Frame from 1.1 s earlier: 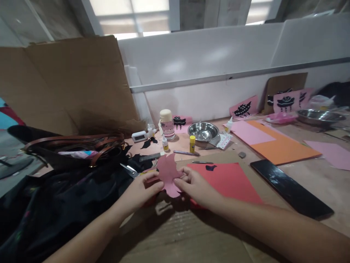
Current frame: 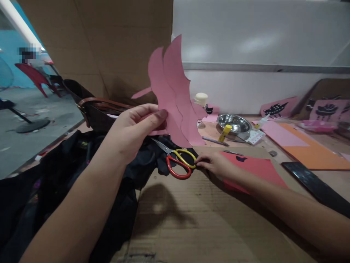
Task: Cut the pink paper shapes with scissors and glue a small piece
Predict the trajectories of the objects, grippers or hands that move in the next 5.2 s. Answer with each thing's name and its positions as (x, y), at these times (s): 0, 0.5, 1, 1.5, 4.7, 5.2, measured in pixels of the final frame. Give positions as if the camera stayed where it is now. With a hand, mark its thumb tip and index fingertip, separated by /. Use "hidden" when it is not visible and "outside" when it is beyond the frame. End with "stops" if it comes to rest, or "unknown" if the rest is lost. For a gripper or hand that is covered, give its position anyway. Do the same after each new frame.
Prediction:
large pink paper cutout: (174, 99) (181, 114) (181, 119) (197, 135) (235, 128) (228, 133)
scissors with red and yellow handles: (173, 156) (173, 159) (189, 160) (235, 174) hidden hidden
left hand: (169, 112)/(165, 115) (174, 114)/(170, 121) (177, 118)/(172, 124) (196, 131)/(185, 138) (229, 134)/(226, 140) (226, 135)/(227, 142)
right hand: (198, 163)/(194, 164) (177, 167)/(172, 155) (185, 163)/(179, 151) (244, 183)/(225, 175) unknown

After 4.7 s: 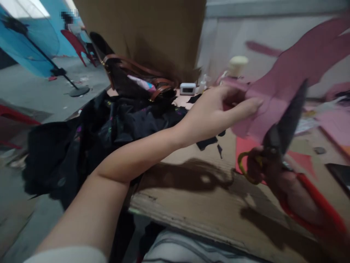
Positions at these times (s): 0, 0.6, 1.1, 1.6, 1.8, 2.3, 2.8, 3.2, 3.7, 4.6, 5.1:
large pink paper cutout: (279, 91) (264, 102) (257, 105) (254, 107) (256, 107) (257, 106) stops
scissors with red and yellow handles: hidden hidden (279, 156) (277, 158) (277, 158) (275, 159) (270, 161) (274, 160) (271, 161) (277, 159) (276, 160)
left hand: (265, 98)/(256, 110) (260, 103)/(258, 114) (253, 108)/(247, 120) (249, 110)/(243, 124) (250, 110)/(246, 123) (249, 111)/(249, 122) (252, 110)/(247, 120) (255, 110)/(252, 117) (253, 110)/(249, 119) (257, 110)/(252, 120) (258, 111)/(249, 121)

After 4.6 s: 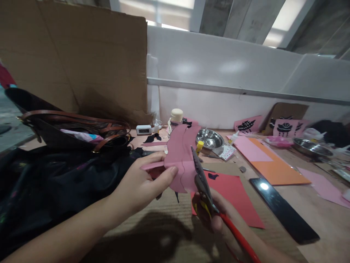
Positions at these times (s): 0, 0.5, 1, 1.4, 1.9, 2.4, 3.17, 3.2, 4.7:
left hand: (178, 166)/(180, 171) (178, 167)/(179, 171) (178, 167)/(181, 171) (178, 168)/(181, 171) (178, 167)/(182, 171) (177, 168)/(187, 164) (180, 169)/(180, 176) (180, 169)/(179, 176) (184, 170)/(184, 172)

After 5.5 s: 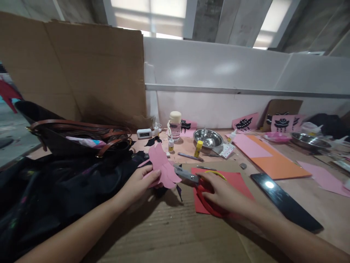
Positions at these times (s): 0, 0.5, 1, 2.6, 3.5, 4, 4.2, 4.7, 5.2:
large pink paper cutout: (162, 167) (168, 173) (173, 181) (171, 177) (163, 175) (167, 177) (166, 175) (176, 183) (174, 194)
scissors with red and yellow handles: (201, 185) (197, 194) stops
left hand: (166, 170)/(163, 178) (168, 175)/(161, 192) (173, 182)/(171, 194) (166, 171)/(163, 175) (159, 172)/(154, 169) (162, 183)/(167, 182) (163, 180)/(166, 178) (169, 194)/(176, 193) (167, 177)/(164, 175)
right hand: (204, 193)/(194, 177) (181, 162)/(173, 162) (176, 173)/(180, 177) (181, 167)/(182, 171) (179, 172)/(179, 176) (178, 173)/(179, 176) (182, 168)/(182, 173) (180, 175)/(180, 181) (177, 190)/(179, 195)

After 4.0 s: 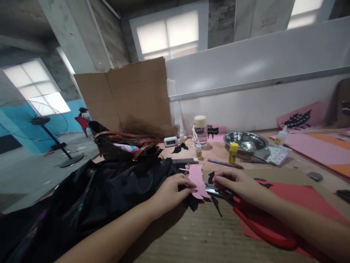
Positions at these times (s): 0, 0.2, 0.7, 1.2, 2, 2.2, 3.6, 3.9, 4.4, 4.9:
large pink paper cutout: (197, 182) (197, 179) (210, 186) (209, 201) (179, 153) (181, 154) (182, 159) stops
small pink paper piece: hidden hidden hidden hidden hidden hidden (206, 198) (202, 195) (214, 218) (215, 228)
left hand: (193, 190)/(198, 189) (193, 186)/(197, 183) (203, 201)/(211, 201) (198, 182)/(194, 181) (170, 151)/(169, 149) (175, 149)/(172, 146) (203, 198)/(202, 201) (198, 196)/(200, 199) (207, 215)/(209, 215) (201, 221)/(207, 224)
right hand: (211, 179)/(212, 184) (214, 172)/(215, 180) (214, 179)/(214, 188) (212, 194)/(216, 203) (207, 184)/(211, 191) (206, 186)/(210, 193) (206, 199)/(208, 210) (214, 189)/(214, 187) (215, 220)/(215, 223) (233, 241)/(222, 237)

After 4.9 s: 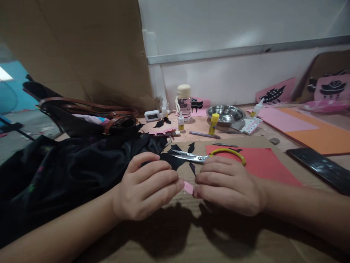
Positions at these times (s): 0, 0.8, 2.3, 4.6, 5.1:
small pink paper piece: (188, 188) (189, 173) (180, 189) stops
large black fabric: (70, 177) (70, 177) (69, 179) (79, 185) (88, 174)
left hand: (175, 184)/(181, 185) (184, 173)/(184, 175) (159, 157)/(159, 157) (153, 147)/(152, 153) unknown
right hand: (204, 195)/(195, 194) (195, 169)/(194, 173) (192, 193)/(189, 199) (193, 182)/(191, 187) (207, 161)/(207, 166)

